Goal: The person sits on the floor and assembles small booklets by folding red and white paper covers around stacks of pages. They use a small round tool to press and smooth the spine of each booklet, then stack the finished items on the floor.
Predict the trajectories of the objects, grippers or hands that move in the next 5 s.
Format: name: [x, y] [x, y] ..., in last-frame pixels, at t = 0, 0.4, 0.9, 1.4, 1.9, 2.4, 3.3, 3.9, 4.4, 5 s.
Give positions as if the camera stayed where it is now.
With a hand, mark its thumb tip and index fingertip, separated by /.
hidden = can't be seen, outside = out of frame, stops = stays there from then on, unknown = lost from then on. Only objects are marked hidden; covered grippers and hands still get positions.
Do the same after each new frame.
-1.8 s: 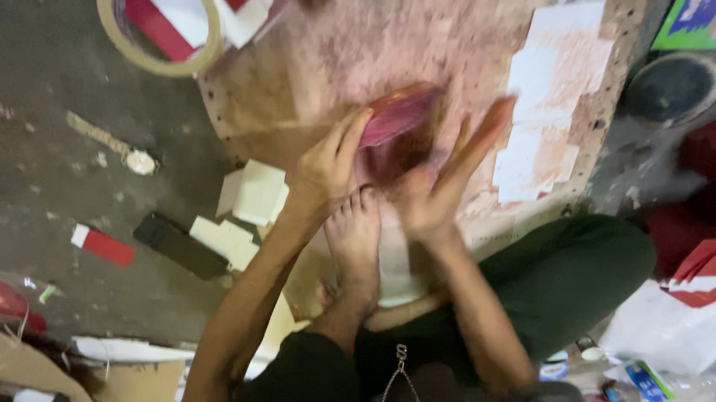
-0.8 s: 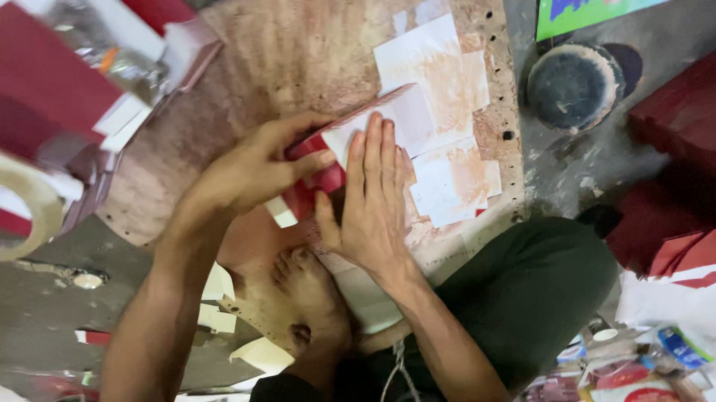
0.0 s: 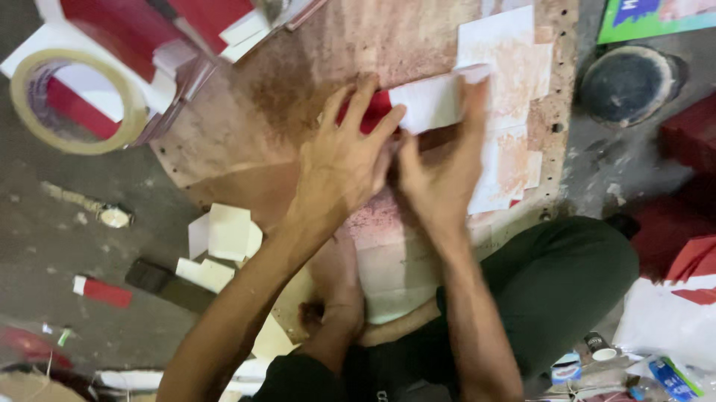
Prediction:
round black tool with wooden handle: [626, 85] [626, 85] [595, 83] outside [448, 97] [432, 121] [455, 109] [453, 74] [608, 83] [452, 110]
stack of narrow red and white paper covers: [403, 108] [404, 104] [427, 93] [425, 80] [395, 106] [408, 95] [402, 93] [396, 98] [412, 97] [402, 102]
left hand: [387, 140]/[400, 105] [375, 152]/[390, 123] [391, 129]/[405, 90] [379, 118]/[401, 82] [402, 128]/[370, 55] [393, 128]/[374, 62] [387, 130]/[354, 58] [387, 131]/[357, 70] [403, 122]/[381, 64] [400, 131]/[365, 70]
right hand: [409, 124]/[485, 72] [407, 136]/[482, 87] [643, 69]/[706, 34] outside [450, 112]/[486, 76] [412, 122]/[442, 75] [429, 118]/[470, 60] [429, 89]/[467, 44] [604, 95]/[624, 84] [442, 128]/[478, 80]

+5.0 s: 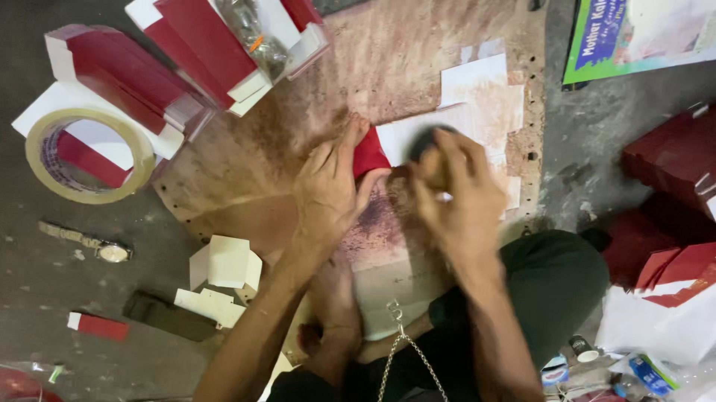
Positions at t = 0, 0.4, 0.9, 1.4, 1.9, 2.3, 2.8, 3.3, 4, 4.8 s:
round black tool with wooden handle: [433, 156] [417, 167] [478, 134] [425, 154] [505, 135] [426, 126] [589, 116] [642, 55] stops
stack of narrow red and white paper covers: [389, 144] [390, 137] [394, 129] [400, 132] [386, 134] [385, 135] [410, 123] [402, 139] [420, 135] [450, 116]
folded red and white paper cover: hidden hidden hidden hidden hidden hidden hidden hidden [551, 184] [538, 156]
left hand: [388, 168]/[356, 116] [379, 170]/[360, 117] [387, 156]/[364, 104] [390, 164]/[381, 122] [372, 172]/[404, 148] [401, 146]/[374, 84] [389, 157]/[382, 133] [365, 165]/[373, 134] [384, 161]/[374, 125] [399, 158]/[401, 136]
right hand: [426, 170]/[456, 130] [402, 159]/[430, 123] [469, 133]/[492, 101] [422, 172]/[448, 137] [461, 127]/[490, 103] [429, 138]/[461, 102] [560, 90]/[583, 82] [385, 181]/[448, 112] [552, 197]/[556, 188] [539, 167]/[542, 163]

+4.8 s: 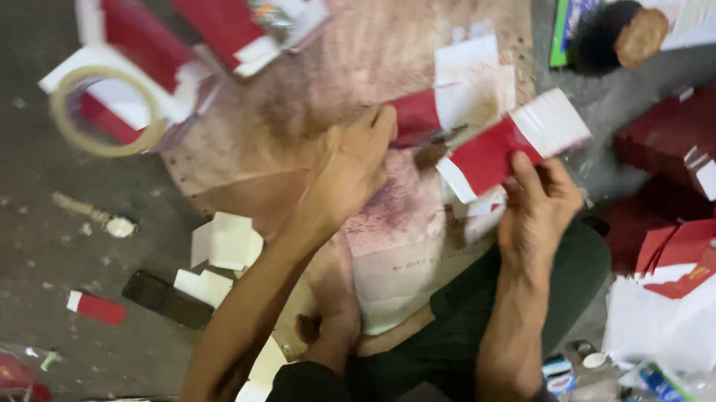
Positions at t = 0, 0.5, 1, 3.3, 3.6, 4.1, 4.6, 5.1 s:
stack of narrow red and white paper covers: [425, 114] [357, 149] [357, 149] outside outside stops
folded red and white paper cover: [512, 146] [72, 124] hidden outside outside outside hidden hidden
folded red and white paper cover: [416, 114] [89, 187] [58, 214] [40, 189] stops
stack of wide white and red covers with flaps: hidden hidden hidden [161, 37] [181, 41] [149, 48] [350, 219] [365, 220]
clear plastic bundle with orange band: [272, 16] [272, 16] [272, 16] [272, 16] [246, 26] [249, 12] hidden hidden
left hand: [382, 158]/[381, 136] [46, 208]/[24, 208] [30, 219]/outside outside [185, 1]/outside [151, 31]/[103, 2] [323, 227]/[288, 194] [357, 227]/[349, 211]
right hand: [518, 158]/[521, 155] [12, 126]/[20, 111] unknown

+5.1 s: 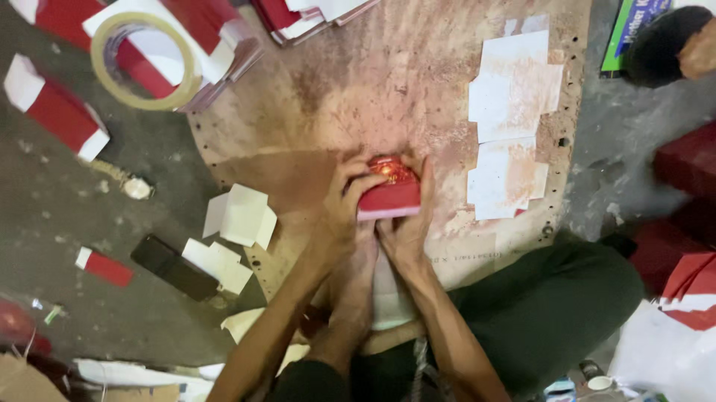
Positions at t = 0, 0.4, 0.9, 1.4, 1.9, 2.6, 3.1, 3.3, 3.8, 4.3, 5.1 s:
stack of wide white and red covers with flaps: [388, 190] [376, 192] [384, 185] [388, 203] [390, 200] [402, 202] [432, 179] [434, 179] [440, 176] [422, 176] [420, 184]
left hand: [379, 196]/[377, 174] [366, 202]/[356, 173] [373, 198]/[372, 181] [384, 226]/[385, 211] [385, 215]/[379, 210] [390, 213]/[383, 202] [419, 189]/[417, 170] [416, 195]/[422, 166] [431, 197]/[419, 163] [404, 220]/[422, 204] [413, 213]/[419, 182]
right hand: [376, 194]/[422, 150] [381, 193]/[393, 172] [380, 216]/[390, 199] [413, 214]/[412, 206] [411, 204]/[418, 198] [415, 207]/[427, 203] [434, 188]/[488, 171] [435, 186]/[454, 174] [437, 190]/[460, 174] [436, 192]/[478, 166] [438, 188]/[484, 159]

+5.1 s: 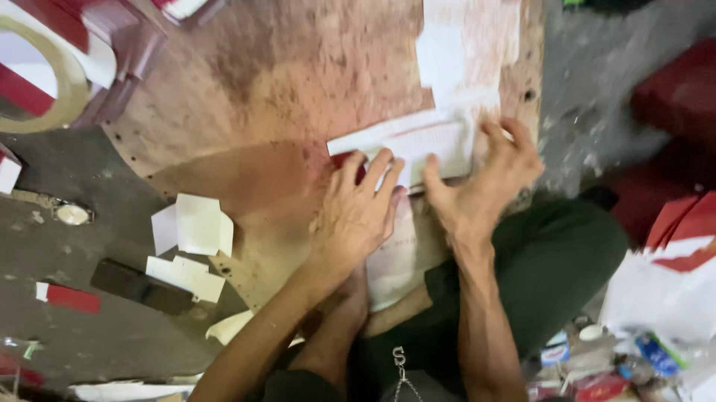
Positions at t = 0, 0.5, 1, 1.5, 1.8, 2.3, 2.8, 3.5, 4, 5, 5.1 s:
round black tool with wooden handle: [613, 6] [613, 6] [613, 6] outside outside outside outside [672, 39] [432, 153] [518, 90] [522, 151]
stack of wide white and red covers with flaps: [405, 148] [411, 134] [418, 153] [425, 131] [427, 134] [419, 133] [409, 144] [430, 143] [421, 139] [398, 124] [417, 128]
left hand: [400, 186]/[402, 150] [393, 180]/[428, 130] [395, 184]/[428, 147] [388, 186]/[429, 137] [384, 182]/[428, 139] [387, 197]/[427, 135] [396, 177]/[403, 133] [408, 188]/[390, 127] [398, 184]/[380, 109] [379, 185]/[417, 147] [386, 176]/[423, 127]
right hand: [427, 152]/[481, 114] [427, 145]/[483, 101] [654, 21]/outside outside outside outside outside [623, 67]/[675, 32] [434, 184]/[470, 150] [494, 125]/[511, 94] [510, 158]/[533, 113]

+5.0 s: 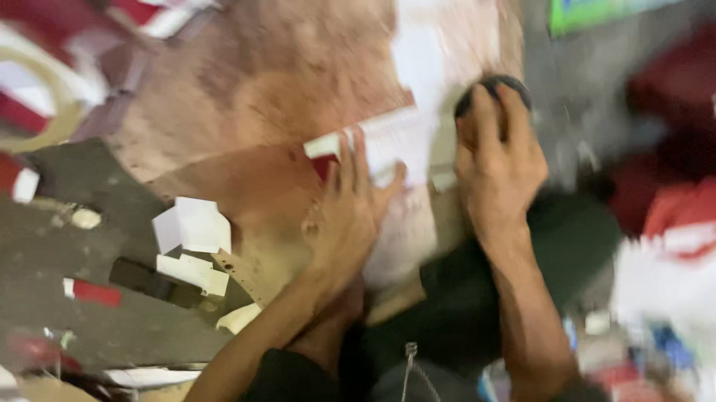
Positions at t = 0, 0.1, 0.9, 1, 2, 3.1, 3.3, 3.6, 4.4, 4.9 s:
round black tool with wooden handle: [492, 108] [503, 170] [389, 144] [387, 164] [456, 158] [443, 136] [414, 159] [452, 186] [574, 111] [574, 111]
stack of wide white and red covers with flaps: [375, 147] [391, 151] [361, 169] [372, 146] [373, 174] [370, 161] [379, 159] [393, 160] [402, 181] [417, 161]
single white and red cover with flaps: hidden hidden hidden hidden hidden hidden hidden hidden [340, 188] [211, 140]
left hand: [360, 206]/[394, 168] [365, 198]/[396, 151] [369, 197]/[342, 135] [373, 191]/[340, 131] [369, 204]/[392, 179] [360, 209]/[392, 177] [380, 200]/[367, 134] [383, 200]/[373, 167] [313, 166]/[308, 144] [394, 169]/[411, 111]
right hand: [463, 147]/[474, 118] [481, 177]/[497, 135] [383, 178]/[397, 148] [389, 189]/[399, 159] [431, 157]/[450, 133] [433, 139]/[474, 112] [401, 154]/[430, 122] [444, 189]/[501, 169] [383, 218]/[438, 146] [395, 216]/[421, 162]

